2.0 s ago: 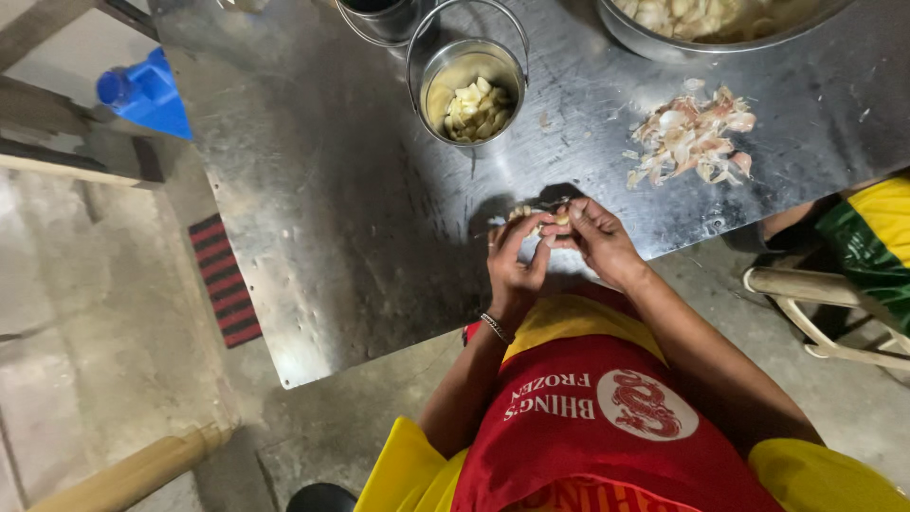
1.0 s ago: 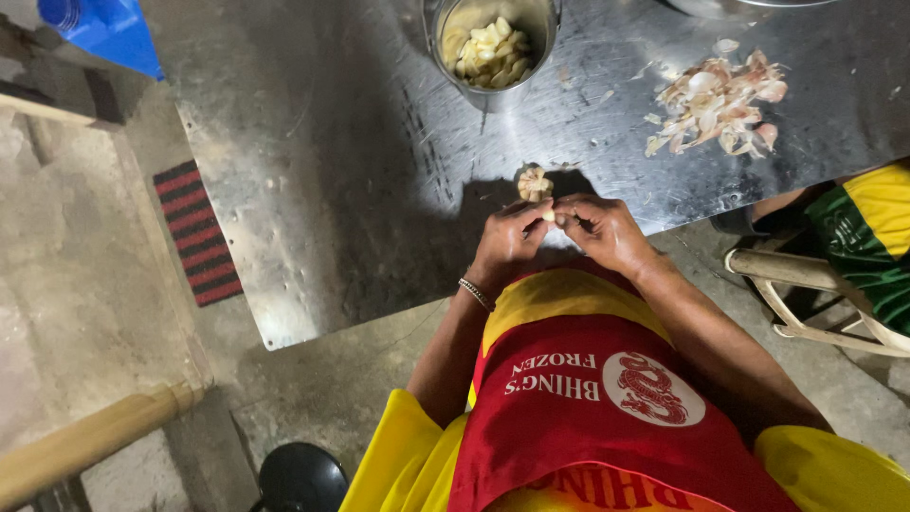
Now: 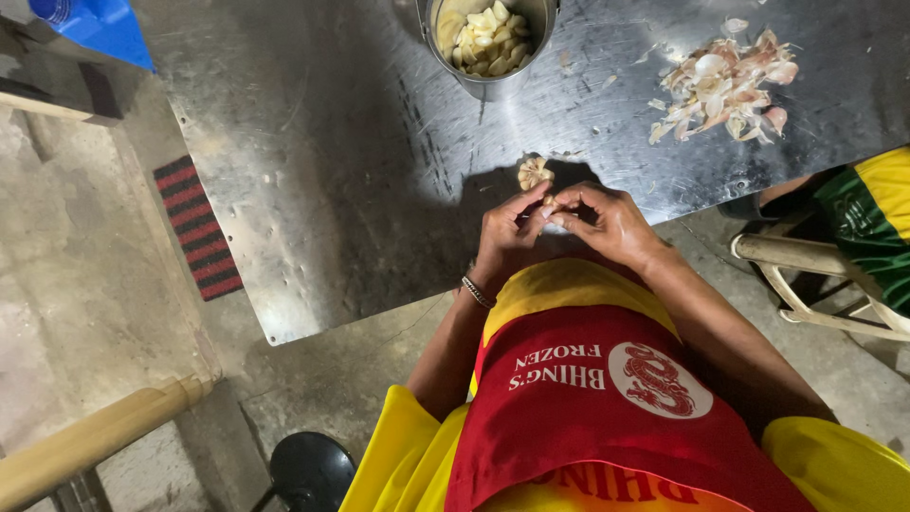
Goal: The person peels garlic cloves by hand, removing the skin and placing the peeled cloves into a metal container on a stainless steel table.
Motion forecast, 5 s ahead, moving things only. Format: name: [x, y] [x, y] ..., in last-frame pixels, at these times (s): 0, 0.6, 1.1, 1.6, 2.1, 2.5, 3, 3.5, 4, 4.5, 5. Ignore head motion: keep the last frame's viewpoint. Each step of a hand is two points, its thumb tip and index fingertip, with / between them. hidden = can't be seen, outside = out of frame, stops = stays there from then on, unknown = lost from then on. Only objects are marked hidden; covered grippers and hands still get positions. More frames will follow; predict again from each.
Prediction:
partial garlic bulb: [535, 174] [535, 174] [535, 174] [539, 180] [548, 185] [539, 198] [530, 199] [520, 212] [518, 208] stops
garlic clove: [549, 203] [554, 205] [528, 201] hidden hidden hidden hidden hidden hidden hidden hidden
garlic clove: hidden hidden hidden hidden hidden hidden [563, 184] [554, 185] [539, 187] stops
left hand: [546, 211]/[547, 181] [558, 215]/[551, 182] [532, 200]/[534, 180] [503, 37]/outside [549, 199]/[550, 172] [539, 213]/[535, 177] [534, 208]/[536, 179] [547, 201]/[536, 173] [541, 204]/[538, 182] [539, 202]/[536, 183] [535, 199]/[535, 177]
right hand: [563, 222]/[557, 199] [565, 204]/[563, 196] [625, 162]/[610, 140] [541, 201]/[537, 171] [549, 212]/[550, 164] [550, 206]/[537, 182] [566, 190]/[554, 176] [561, 198]/[556, 174] [551, 199]/[547, 180] stops

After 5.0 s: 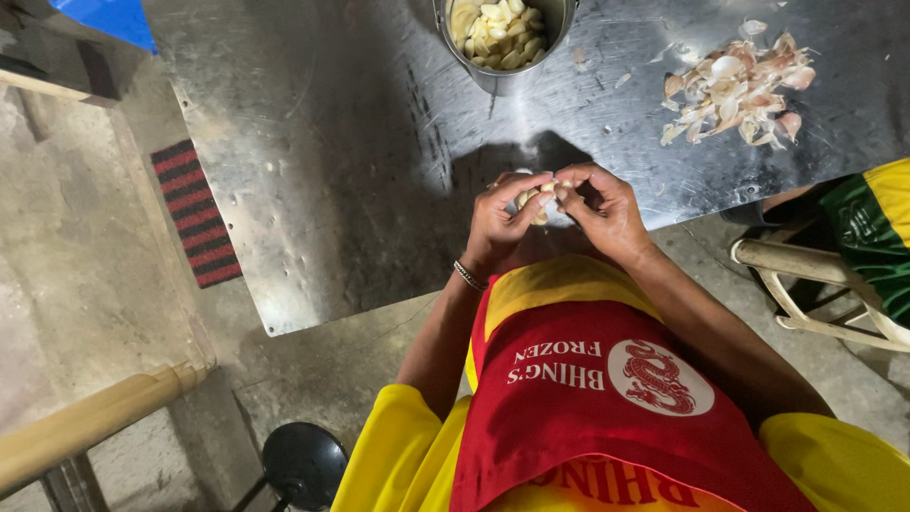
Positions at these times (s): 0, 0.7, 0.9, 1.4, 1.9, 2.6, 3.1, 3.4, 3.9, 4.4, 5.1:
small steel pail: [505, 28] [505, 28] [505, 28] [505, 28] [505, 28] [505, 28] [505, 28] outside [547, 64] [519, 25] [519, 25]
garlic clove: [547, 186] [551, 189] [551, 194] [550, 191] [556, 190] [510, 37] hidden hidden hidden hidden hidden
garlic clove: hidden hidden hidden hidden hidden [579, 188] [597, 172] [613, 165] [616, 162] [603, 157] [560, 172]
left hand: [544, 197]/[546, 175] [551, 203]/[551, 181] [550, 206]/[551, 186] [547, 203]/[550, 181] [556, 196]/[555, 181] [514, 46]/[521, 19] [483, 39]/[486, 22] [529, 103]/[520, 72] [548, 155]/[563, 139] [561, 150]/[556, 130] [558, 184]/[558, 163]
right hand: [558, 194]/[557, 179] [566, 196]/[558, 189] [563, 199]/[557, 199] [562, 200]/[561, 198] [564, 198]/[565, 192] [600, 161]/[602, 163] [597, 177]/[595, 159] [615, 166]/[609, 152] [620, 168]/[618, 149] [613, 169]/[616, 148] [577, 180]/[576, 165]

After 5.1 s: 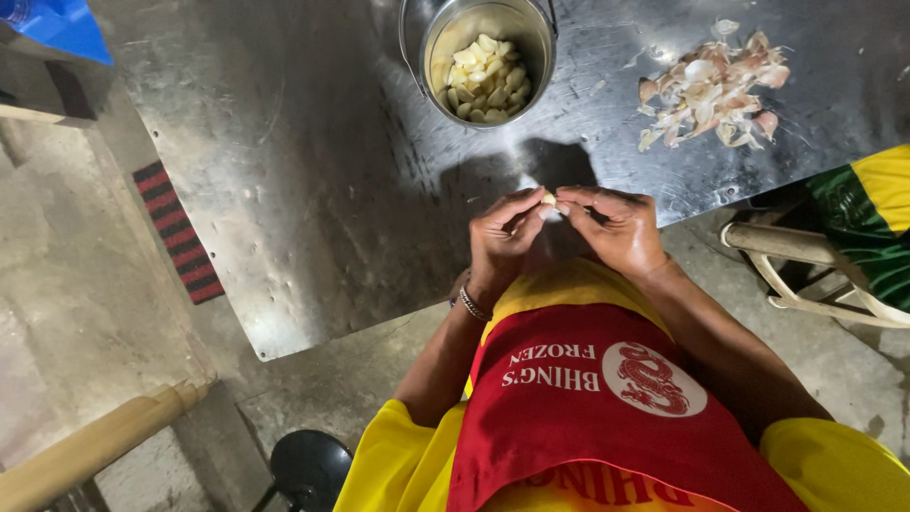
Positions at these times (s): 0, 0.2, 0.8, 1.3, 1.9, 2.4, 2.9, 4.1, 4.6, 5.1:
partial garlic bulb: [521, 234] [521, 234] [521, 234] [521, 234] [521, 234] [521, 234] [524, 212] [541, 216] [544, 213] [539, 177]
garlic clove: [547, 199] [545, 202] [545, 200] [544, 201] [544, 204] [508, 193] [475, 53] hidden hidden hidden
pinkish piece of garlic skin: hidden hidden hidden hidden hidden [569, 161] [578, 96] stops
left hand: [546, 210]/[545, 189] [543, 212]/[541, 193] [543, 210]/[544, 193] [547, 212]/[543, 189] [539, 209]/[542, 179] [509, 192]/[513, 159] [500, 47]/[476, 56] [538, 224]/[534, 208] [532, 222]/[531, 200] [526, 208]/[524, 187]
right hand: [565, 206]/[562, 192] [560, 205]/[559, 190] [560, 207]/[554, 192] [555, 209]/[553, 195] [564, 200]/[556, 197] [592, 179]/[575, 170] [523, 229]/[513, 193] [550, 226]/[541, 196] [551, 216]/[541, 190] [538, 213]/[536, 201]

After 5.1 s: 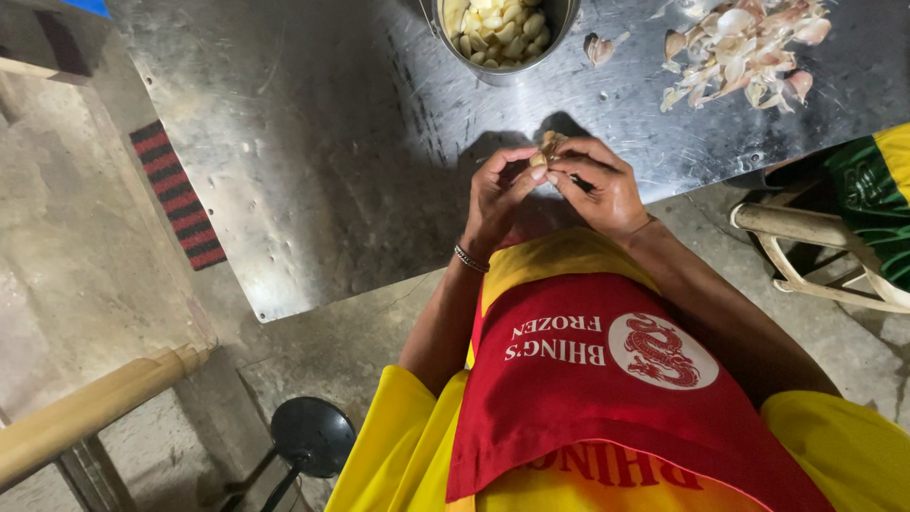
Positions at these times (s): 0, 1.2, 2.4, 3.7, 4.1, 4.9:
garlic clove: [537, 159] [556, 157] [554, 160] [557, 161] [559, 164] [565, 162]
left hand: [538, 172]/[537, 151] [549, 173]/[553, 149] [554, 172]/[548, 154] [546, 168]/[560, 138] [553, 170]/[566, 154] [554, 178]/[560, 159]
right hand: [551, 177]/[550, 164] [570, 160]/[579, 152] [562, 168]/[564, 164] [573, 162]/[580, 163] [573, 163]/[585, 164] [582, 158]/[594, 160]

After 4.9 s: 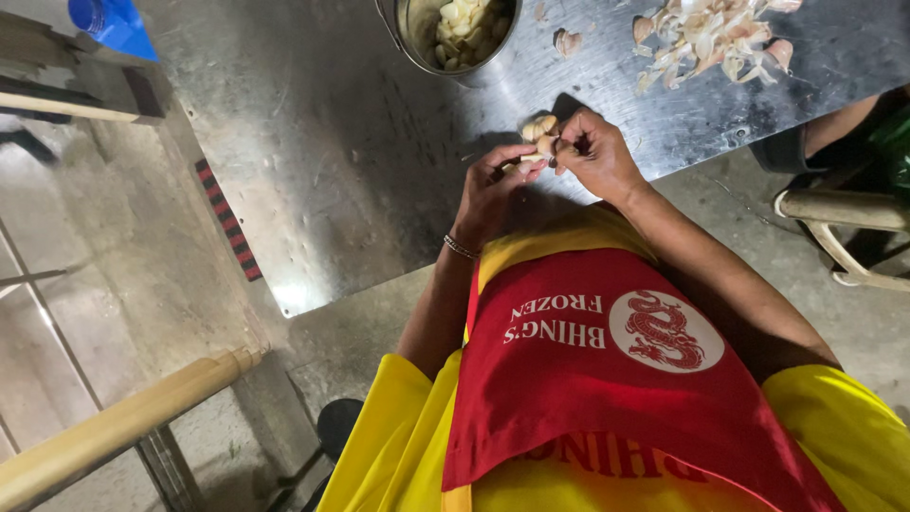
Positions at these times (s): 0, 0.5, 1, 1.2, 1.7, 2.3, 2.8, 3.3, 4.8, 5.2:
garlic clove: [539, 151] [528, 147] [529, 142] [529, 140] [522, 135] hidden hidden hidden hidden hidden
garlic clove: hidden hidden hidden hidden hidden [561, 129] [540, 138] stops
left hand: [527, 167]/[533, 149] [521, 146]/[528, 138] [523, 142]/[529, 137] [525, 140]/[531, 137] [511, 133]/[522, 126] [454, 28]/outside [532, 143]/[537, 124] [531, 146]/[528, 131] [529, 155]/[527, 128] [531, 157]/[532, 136]
right hand: [557, 146]/[567, 146] [556, 142]/[568, 143] [536, 152]/[536, 129] [541, 149]/[542, 134] [552, 134]/[550, 127] [557, 138]/[560, 115] [546, 144]/[546, 134] [540, 139]/[547, 120] [548, 149]/[543, 146] [544, 151]/[543, 148]

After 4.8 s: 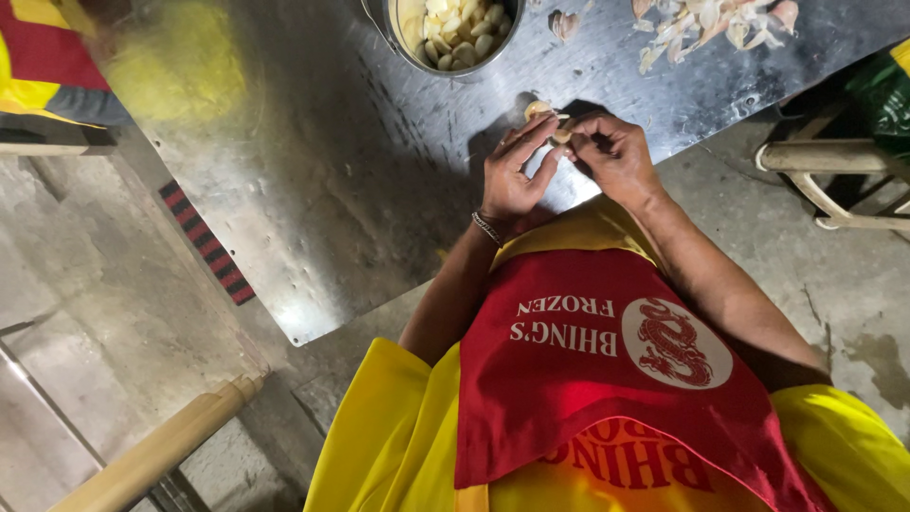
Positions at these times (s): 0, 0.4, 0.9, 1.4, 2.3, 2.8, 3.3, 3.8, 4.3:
garlic clove: [562, 135] [565, 132] [546, 130] [552, 125] [573, 139] [586, 141] [579, 137] [570, 140] [571, 146]
left hand: [557, 150]/[554, 121] [560, 152]/[560, 129] [536, 135]/[546, 114] [550, 140]/[554, 111] [570, 150]/[576, 123] [578, 149]/[577, 140] [564, 148]/[568, 139] [555, 151]/[557, 141] [554, 155]/[561, 145]
right hand: [574, 139]/[568, 137] [572, 143]/[570, 140] [574, 138]/[567, 137] [580, 128]/[578, 115] [580, 126]/[576, 130] [601, 112]/[596, 125] [585, 138]/[576, 133] [587, 141]/[578, 142] [584, 144]/[578, 147]

